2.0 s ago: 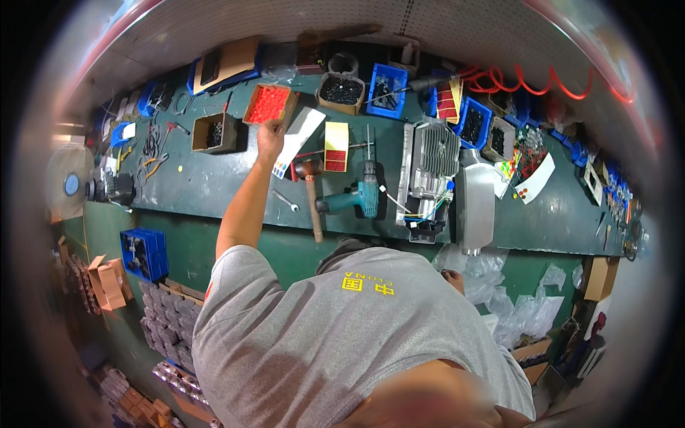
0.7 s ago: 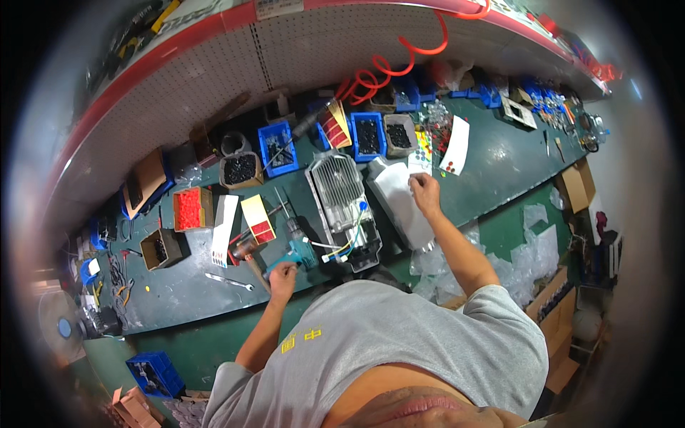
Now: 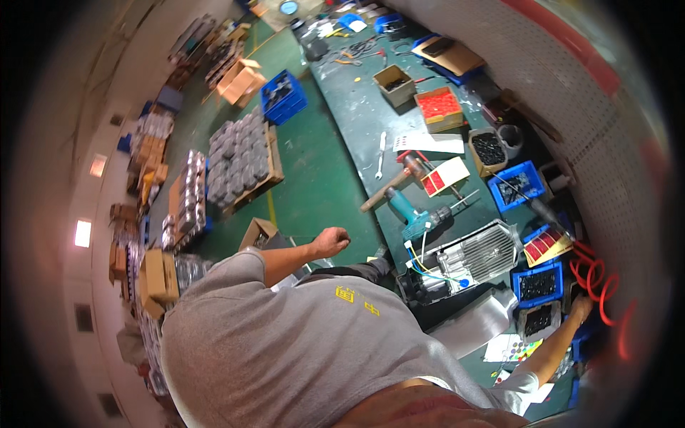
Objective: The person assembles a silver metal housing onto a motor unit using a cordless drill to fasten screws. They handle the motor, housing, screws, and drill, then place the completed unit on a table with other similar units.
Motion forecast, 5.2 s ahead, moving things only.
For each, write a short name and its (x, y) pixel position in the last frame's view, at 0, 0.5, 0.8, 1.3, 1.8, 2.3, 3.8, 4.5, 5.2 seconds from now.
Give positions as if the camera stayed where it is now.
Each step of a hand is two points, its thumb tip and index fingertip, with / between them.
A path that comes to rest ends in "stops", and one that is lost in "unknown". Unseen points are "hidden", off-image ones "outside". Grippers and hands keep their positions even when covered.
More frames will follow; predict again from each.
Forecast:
motor wires with white connectors: (426, 272) (426, 272) (426, 272) (426, 272) (426, 272) (417, 269) (436, 262) (414, 287) (413, 288)
left hand: (345, 243)/(346, 242) (351, 256)/(351, 255) (349, 241)/(350, 239) (445, 248)/(454, 246) (409, 267)/(413, 265) (419, 246)/(418, 248) (429, 240)/(429, 243) (429, 249)/(428, 248) (429, 251)/(423, 246)
right hand: (584, 290)/(591, 289) (587, 292)/(588, 292) (584, 298)/(582, 296) (487, 301)/(492, 296) (414, 273)/(418, 269) (416, 282)/(429, 271) (424, 265)/(435, 260) (419, 282)/(424, 280) (418, 283)/(423, 279)

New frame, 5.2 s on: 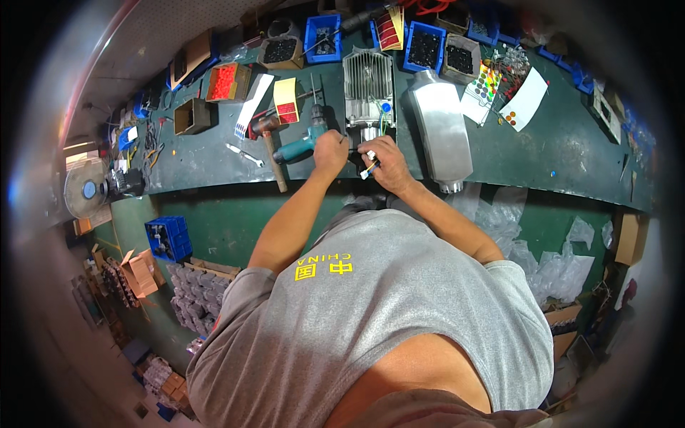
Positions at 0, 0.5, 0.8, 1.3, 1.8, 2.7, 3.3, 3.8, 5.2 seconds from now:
motor wires with white connectors: (371, 165) (372, 165) (371, 163) (359, 147) (358, 137) (351, 138) hidden hidden hidden
small black part with coiled cable: hidden hidden hidden hidden hidden (450, 333) (450, 333) (450, 333) (442, 319)
left hand: (345, 139)/(339, 144) (345, 138)/(344, 140) (346, 138)/(345, 139) (341, 138)/(341, 138) (357, 148)/(364, 152) (328, 154)/(321, 158) (435, 187)/(425, 187) (481, 223)/(471, 222) (509, 256)/(504, 253)
right hand: (367, 157)/(364, 150) (368, 158)/(364, 150) (366, 162)/(364, 139) (390, 141)/(395, 129) (363, 138)/(366, 127) (411, 266)/(410, 271) (418, 284)/(417, 285) (457, 320)/(459, 323) (445, 320)/(445, 326)

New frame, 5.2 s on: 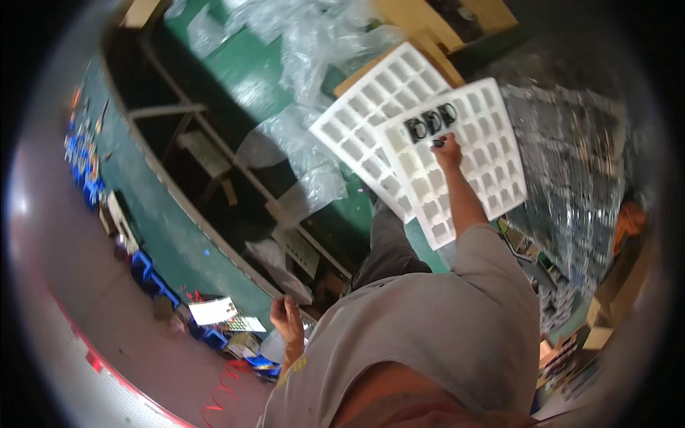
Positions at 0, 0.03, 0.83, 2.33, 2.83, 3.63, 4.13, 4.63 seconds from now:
small black part with coiled cable: (438, 143) (439, 141) (427, 236) (291, 210) (323, 213) (345, 313) (372, 327) (403, 340)
left hand: (288, 298)/(293, 301) (289, 299)/(293, 302) (263, 272)/(267, 272) (193, 56)/(196, 57) (183, 124)/(183, 122) (331, 181)/(329, 178) (383, 194)/(381, 190) (399, 247)/(395, 243)
right hand: (434, 145)/(443, 137) (433, 144)/(442, 137) (414, 245)/(427, 236) (281, 205)/(300, 209) (312, 211)/(326, 220) (347, 304)/(347, 308) (378, 321)/(374, 322) (407, 335)/(403, 337)

